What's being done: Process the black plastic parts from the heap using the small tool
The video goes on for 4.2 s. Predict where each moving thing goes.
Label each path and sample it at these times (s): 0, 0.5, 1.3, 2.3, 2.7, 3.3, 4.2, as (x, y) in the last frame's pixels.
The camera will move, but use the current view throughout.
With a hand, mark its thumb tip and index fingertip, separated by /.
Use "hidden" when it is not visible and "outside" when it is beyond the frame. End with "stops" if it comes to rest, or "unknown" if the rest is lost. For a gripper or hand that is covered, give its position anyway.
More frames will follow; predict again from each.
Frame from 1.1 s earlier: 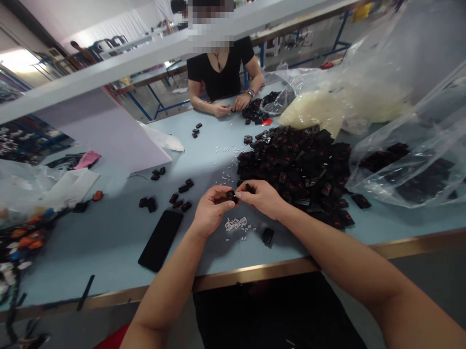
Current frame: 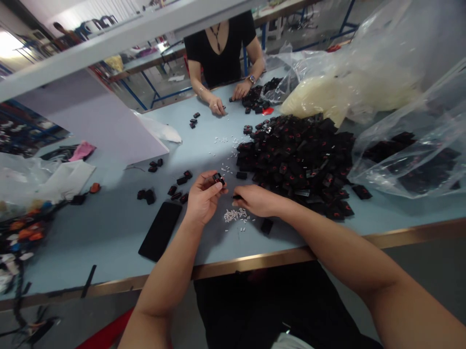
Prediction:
small black pen-like tool: (237, 198) (248, 172) (251, 170) (249, 176) (249, 176) (248, 178) (252, 174)
small black plastic part: (218, 179) (221, 180) (226, 183) (230, 186) (230, 186) (230, 186) (225, 182)
left hand: (223, 184)/(215, 174) (226, 186)/(218, 175) (229, 189)/(222, 177) (233, 193)/(226, 180) (234, 193)/(226, 180) (234, 193)/(226, 181) (227, 187)/(221, 175)
right hand: (235, 202)/(236, 203) (240, 179)/(237, 181) (238, 178)/(241, 176) (233, 185)/(237, 187) (233, 186)/(237, 187) (232, 186)/(237, 188) (237, 174)/(244, 184)

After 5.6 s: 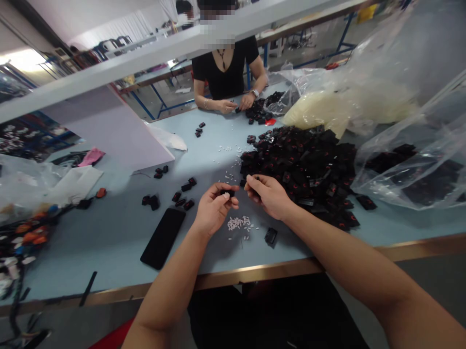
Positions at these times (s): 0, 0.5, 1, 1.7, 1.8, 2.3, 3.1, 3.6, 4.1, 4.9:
small black pen-like tool: (256, 178) (256, 178) (256, 179) (257, 178) (257, 179) (260, 188) (259, 182) stops
small black plastic part: (228, 194) (230, 195) (229, 196) (232, 195) (230, 195) (230, 193) (237, 195) stops
left hand: (231, 195)/(228, 189) (230, 197)/(227, 192) (230, 198)/(227, 192) (231, 199)/(227, 193) (231, 199)/(227, 193) (233, 193)/(228, 190) (239, 198)/(236, 193) stops
right hand: (246, 176)/(248, 189) (246, 175)/(247, 190) (245, 176)/(247, 190) (246, 175)/(247, 189) (246, 175)/(247, 189) (259, 165)/(251, 189) (244, 186)/(246, 187) stops

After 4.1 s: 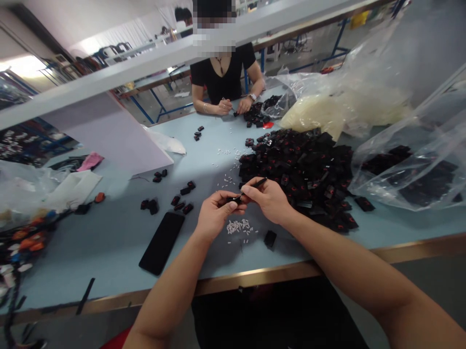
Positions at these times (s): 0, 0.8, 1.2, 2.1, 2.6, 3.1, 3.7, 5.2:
small black pen-like tool: (258, 184) (256, 184) (261, 180) (267, 179) (262, 181) (261, 186) (248, 216) (254, 185)
small black plastic part: (185, 191) (185, 191) (185, 191) (185, 191) (185, 191) (198, 191) (215, 191) (233, 199)
left hand: (238, 203)/(235, 198) (238, 203)/(236, 199) (235, 198)/(234, 194) (224, 187)/(226, 192) (225, 188)/(225, 192) (188, 194)/(189, 187) (222, 192)/(220, 182) (232, 202)/(231, 192)
right hand: (242, 188)/(245, 191) (240, 188)/(245, 193) (250, 179)/(246, 190) (249, 177)/(253, 182) (244, 182)/(247, 185) (242, 187)/(246, 190) (247, 226)/(245, 222) (239, 194)/(241, 194)

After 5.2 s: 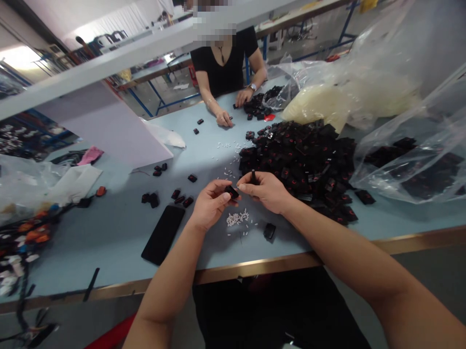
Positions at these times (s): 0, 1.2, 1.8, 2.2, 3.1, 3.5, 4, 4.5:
right hand: (238, 187)/(241, 187) (237, 191)/(240, 191) (237, 193)/(240, 194) (237, 192)/(240, 193) (245, 177)/(242, 181) (244, 177)/(241, 181) (243, 179)/(241, 184) (241, 184)/(239, 188)

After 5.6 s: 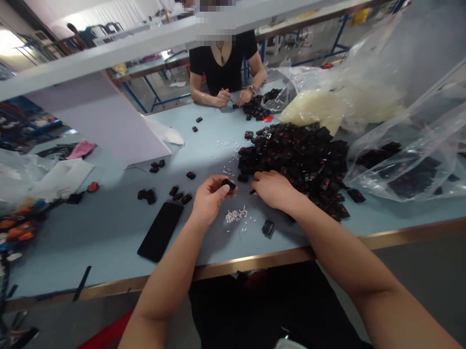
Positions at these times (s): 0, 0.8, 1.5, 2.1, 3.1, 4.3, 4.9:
small black pen-like tool: (253, 191) (257, 180) (249, 189) (248, 191) (257, 184) (260, 180) (260, 181)
small black plastic part: (228, 184) (234, 189) (235, 191) (235, 191) (228, 184) (232, 187) (232, 189)
right hand: (258, 187)/(257, 190) (243, 184)/(247, 186) (248, 190)/(241, 191) (249, 190)/(239, 191) (245, 180)/(235, 181) (243, 181)/(242, 185) (241, 182)/(241, 188)

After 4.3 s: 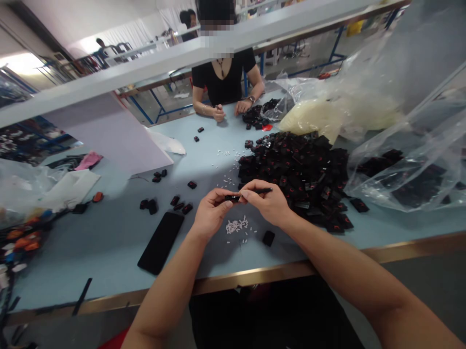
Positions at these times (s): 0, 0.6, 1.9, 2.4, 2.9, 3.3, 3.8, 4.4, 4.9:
small black pen-like tool: (260, 191) (259, 192) (261, 182) (262, 186) (260, 189) (248, 204) (237, 212) (239, 215) (241, 218)
small black plastic part: (192, 184) (192, 184) (192, 184) (192, 184) (203, 192) (215, 195) (217, 196) (225, 193) (226, 194)
left hand: (234, 202)/(231, 196) (235, 204)/(231, 197) (217, 187)/(216, 186) unknown
right hand: (243, 192)/(242, 196) (241, 193)/(241, 198) (248, 179)/(246, 180) (246, 185)/(244, 186) (243, 186)/(240, 193) (238, 202)/(233, 208) (239, 221)/(237, 225) stops

